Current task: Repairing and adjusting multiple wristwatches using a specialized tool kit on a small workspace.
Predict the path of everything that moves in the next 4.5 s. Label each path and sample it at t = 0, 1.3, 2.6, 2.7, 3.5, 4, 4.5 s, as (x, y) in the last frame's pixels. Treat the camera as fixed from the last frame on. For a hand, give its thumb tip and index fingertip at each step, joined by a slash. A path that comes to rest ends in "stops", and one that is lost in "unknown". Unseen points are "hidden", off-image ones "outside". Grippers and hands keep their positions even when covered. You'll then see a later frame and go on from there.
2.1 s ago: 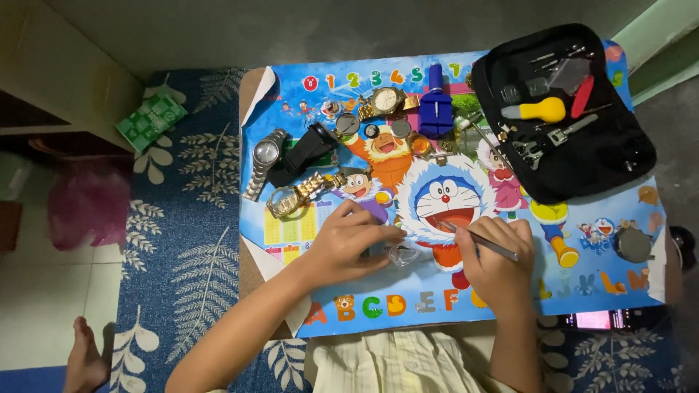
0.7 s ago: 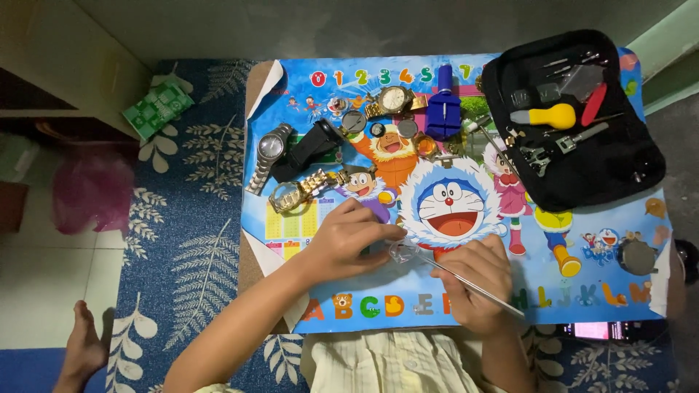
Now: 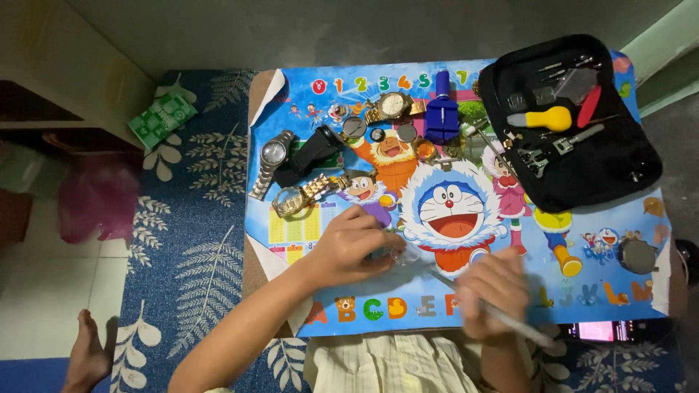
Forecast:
metal tweezers: (494, 310) (487, 268) (429, 283) (441, 286) (515, 258) stops
small clear plastic bag: (403, 255) (403, 248) hidden hidden (377, 216) (385, 206) (385, 206)
left hand: (391, 257)/(400, 245) (392, 253)/(398, 240) (401, 250)/(405, 245) (398, 246)/(406, 243) (370, 209)/(371, 194) (359, 242)/(396, 269) outside
right hand: (460, 289)/(456, 302) (470, 247)/(473, 262) (402, 251)/(413, 269) (405, 253)/(420, 264) (472, 251)/(511, 191) (590, 322)/outside (602, 356)/outside

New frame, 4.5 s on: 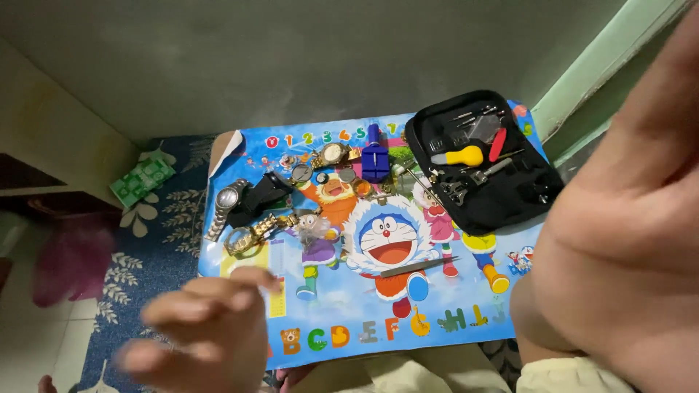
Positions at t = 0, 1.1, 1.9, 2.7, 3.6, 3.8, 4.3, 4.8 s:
small clear plastic bag: (311, 229) (311, 229) (329, 245) (365, 255) (361, 232) (357, 232) stops
left hand: (195, 377)/(179, 360) (292, 210)/(284, 172) (318, 250)/(325, 239) (364, 278)/(367, 238) (338, 230)/(345, 232) (338, 227)/(346, 229) (332, 222)/(325, 188) (333, 215)/(330, 180)
right hand: (443, 324)/(580, 166) (591, 368)/(575, 49) (379, 260)/(370, 258) (378, 254)/(377, 249) (377, 229)/(373, 227) (369, 232)/(364, 224) (372, 227)/(370, 227) (372, 223)/(371, 225)

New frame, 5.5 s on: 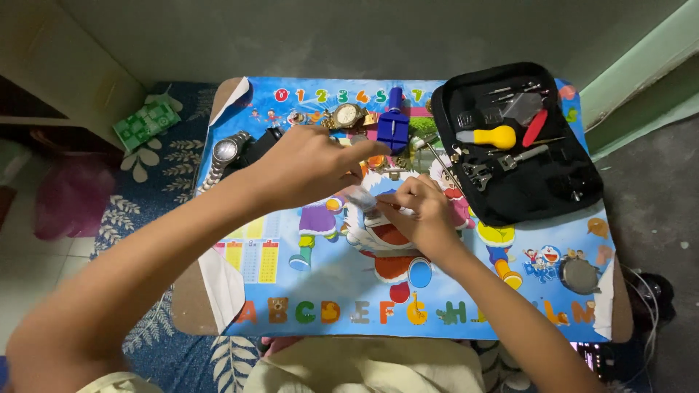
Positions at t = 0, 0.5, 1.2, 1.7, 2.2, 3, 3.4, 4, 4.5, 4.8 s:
small clear plastic bag: (363, 199) (367, 200) (374, 193) (378, 196) (381, 192) (395, 204) (369, 205) (370, 206) (379, 222) (372, 219)
left hand: (354, 173)/(379, 152) (376, 167)/(409, 154) (376, 163)/(401, 146) (375, 184)/(373, 179) (369, 195)/(391, 167) (396, 213)/(396, 187) (376, 212)/(378, 187) (379, 224)/(384, 185) (377, 222)/(390, 211) (369, 217)/(367, 212)
right hand: (377, 203)/(384, 205) (380, 203)/(379, 198) (392, 203)/(393, 197) (392, 195)/(392, 195) (396, 187)/(398, 190) (405, 188)/(402, 186) (398, 212)/(389, 209) (388, 213)/(393, 215) (388, 213)/(394, 222) (374, 221)/(386, 220)

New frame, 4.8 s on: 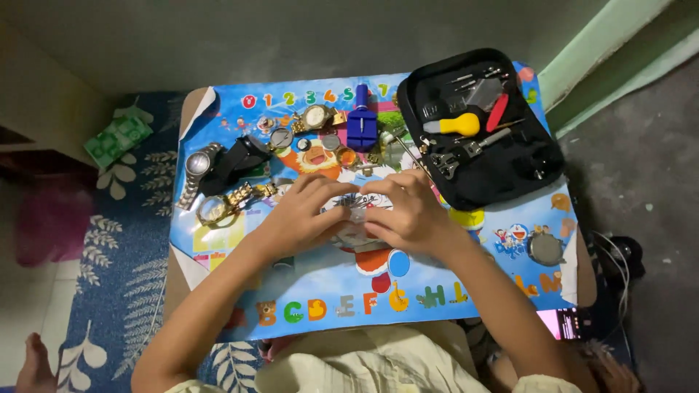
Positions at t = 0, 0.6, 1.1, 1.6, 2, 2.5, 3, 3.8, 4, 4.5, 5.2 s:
small clear plastic bag: (356, 218) (348, 222) (340, 217) (310, 186) (299, 182) (304, 191) (305, 197) (308, 188) (307, 187) (297, 195) (314, 208)
bunch of small metal watch pins: (360, 202) (360, 202) (360, 202) (360, 202) (346, 208) (340, 221) (341, 216) (339, 213) (338, 215) (338, 219) (345, 214)
left hand: (353, 217)/(351, 211) (339, 227)/(340, 213) (352, 234)/(356, 202) (317, 193)/(315, 163) (306, 182)/(301, 152) (316, 202)/(311, 165) (315, 205)/(319, 176) (316, 201)/(319, 152) (313, 205)/(316, 149) (294, 209)/(302, 179) (314, 224)/(320, 197)
right hand: (358, 220)/(370, 218) (353, 223)/(360, 221) (354, 228)/(347, 224) (340, 246)/(330, 202) (340, 234)/(341, 211) (341, 223)/(342, 211) (350, 224)/(337, 197) (349, 218)/(351, 206) (349, 216)/(350, 208) (352, 216)/(350, 212) (354, 203)/(349, 203)

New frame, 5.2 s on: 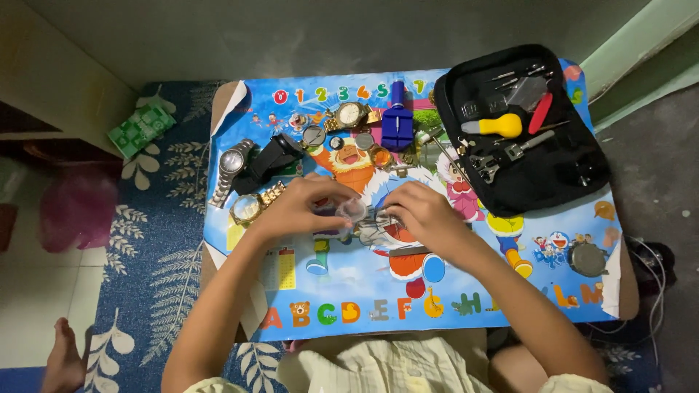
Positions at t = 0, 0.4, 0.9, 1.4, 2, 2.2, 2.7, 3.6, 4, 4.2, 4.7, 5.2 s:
small clear plastic bag: (351, 211) (366, 209) (364, 201) (365, 201) (357, 206) (360, 204) (358, 199) (353, 197) (349, 197) (351, 198) stops
bunch of small metal watch pins: (381, 217) (390, 190) (370, 180) (369, 188) hidden hidden hidden (391, 222) (391, 222) (391, 222) (391, 222) (384, 223)
left hand: (351, 227)/(357, 199) (370, 223)/(371, 190) (366, 215)/(364, 184) (366, 214)/(362, 186) (363, 213)/(360, 187) (363, 211)/(360, 189) (364, 210)/(360, 186) (357, 197)/(355, 181) (355, 200)/(354, 183) (355, 201)/(354, 184) (357, 209)/(356, 187) (356, 208)/(357, 188)
right hand: (391, 206)/(385, 205) (393, 195)/(389, 191) (377, 187)/(368, 185) (383, 195)/(383, 194) (380, 202)/(371, 201) (374, 195)/(358, 191) (365, 201)/(341, 176) (427, 180)/(428, 173) (401, 193)/(398, 189) (392, 203)/(393, 184) (400, 238)/(391, 202) (406, 227)/(397, 214)

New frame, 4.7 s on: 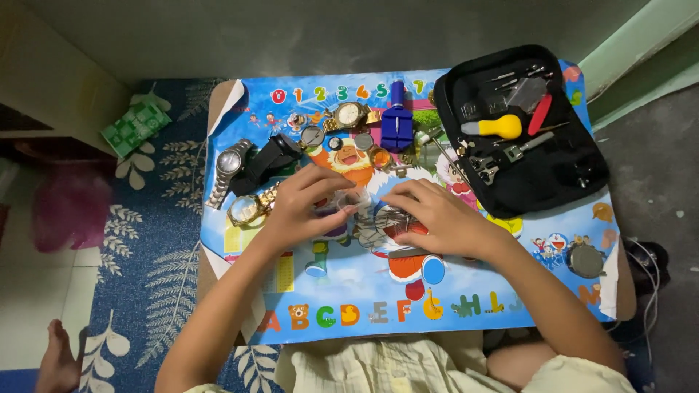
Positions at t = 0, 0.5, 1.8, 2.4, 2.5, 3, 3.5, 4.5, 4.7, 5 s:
small clear plastic bag: (354, 202) (352, 201) (358, 201) (356, 204) (357, 204) (357, 205) (356, 206) (359, 207) (359, 210) (367, 218)
left hand: (354, 209)/(353, 187) (353, 208)/(354, 188) (359, 206)/(360, 192) (359, 208)/(360, 194) (358, 208)/(361, 195) (356, 207)/(359, 195) (358, 209)/(358, 198) (359, 210)/(359, 199) (361, 213)/(360, 202) (366, 221)/(365, 209)
right hand: (396, 238)/(387, 203) (402, 228)/(393, 215) (414, 231)/(393, 207) (402, 235)/(402, 205) (403, 230)/(396, 208) (399, 227)/(398, 207) (402, 212)/(399, 211) (404, 212)/(394, 215) (395, 213)/(389, 216) (396, 207)/(389, 207)

